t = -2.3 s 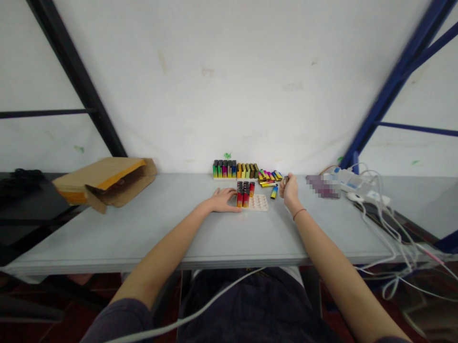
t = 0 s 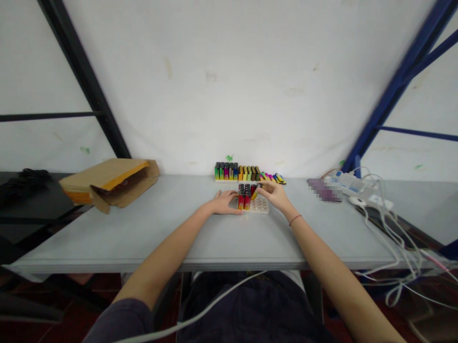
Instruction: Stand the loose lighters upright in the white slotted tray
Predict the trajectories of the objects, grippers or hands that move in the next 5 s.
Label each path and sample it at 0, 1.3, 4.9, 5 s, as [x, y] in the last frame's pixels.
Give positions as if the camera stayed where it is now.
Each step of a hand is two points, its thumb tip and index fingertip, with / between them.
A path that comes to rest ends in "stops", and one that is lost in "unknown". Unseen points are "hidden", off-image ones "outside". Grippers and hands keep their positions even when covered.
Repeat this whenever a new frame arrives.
right hand: [257, 189]/[257, 184] [276, 195]/[274, 189] [270, 179]/[269, 184] [267, 181]/[267, 184]

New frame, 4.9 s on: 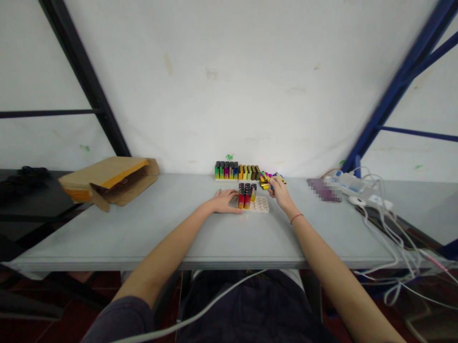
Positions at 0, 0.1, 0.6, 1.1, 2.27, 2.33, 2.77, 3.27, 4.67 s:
blue and yellow lighter: [271, 188] [270, 189] [256, 194] stops
white and yellow lighter: [266, 186] hidden hidden hidden [279, 191] [278, 190] [281, 186] [277, 185] [269, 191]
right hand: [270, 178]/[269, 183] [267, 180]/[266, 183] [258, 189]/[256, 187] [256, 193]/[254, 188] [275, 192]/[281, 191] [276, 192]/[282, 193] [277, 185]/[277, 183] [279, 176]/[276, 187] [271, 180]/[271, 194]

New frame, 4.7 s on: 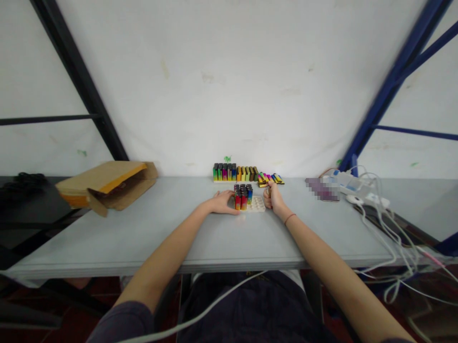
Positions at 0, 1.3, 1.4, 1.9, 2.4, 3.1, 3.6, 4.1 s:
white and yellow lighter: [268, 191] [244, 199] stops
red and yellow lighter: [264, 186] [264, 186] [264, 186] [264, 186] [270, 190] [263, 186] [258, 193] hidden
right hand: [270, 181]/[269, 195] [246, 195]/[245, 190] [246, 195]/[246, 190] [263, 189]/[263, 179] [269, 188]/[273, 188] [260, 188]/[259, 189] [257, 185]/[257, 199] unknown

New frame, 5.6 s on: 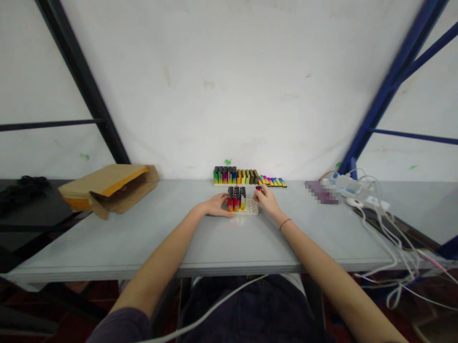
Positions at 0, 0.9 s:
red and yellow lighter: [260, 191] [243, 202]
right hand: [254, 191]/[256, 191] [248, 196]/[245, 191]

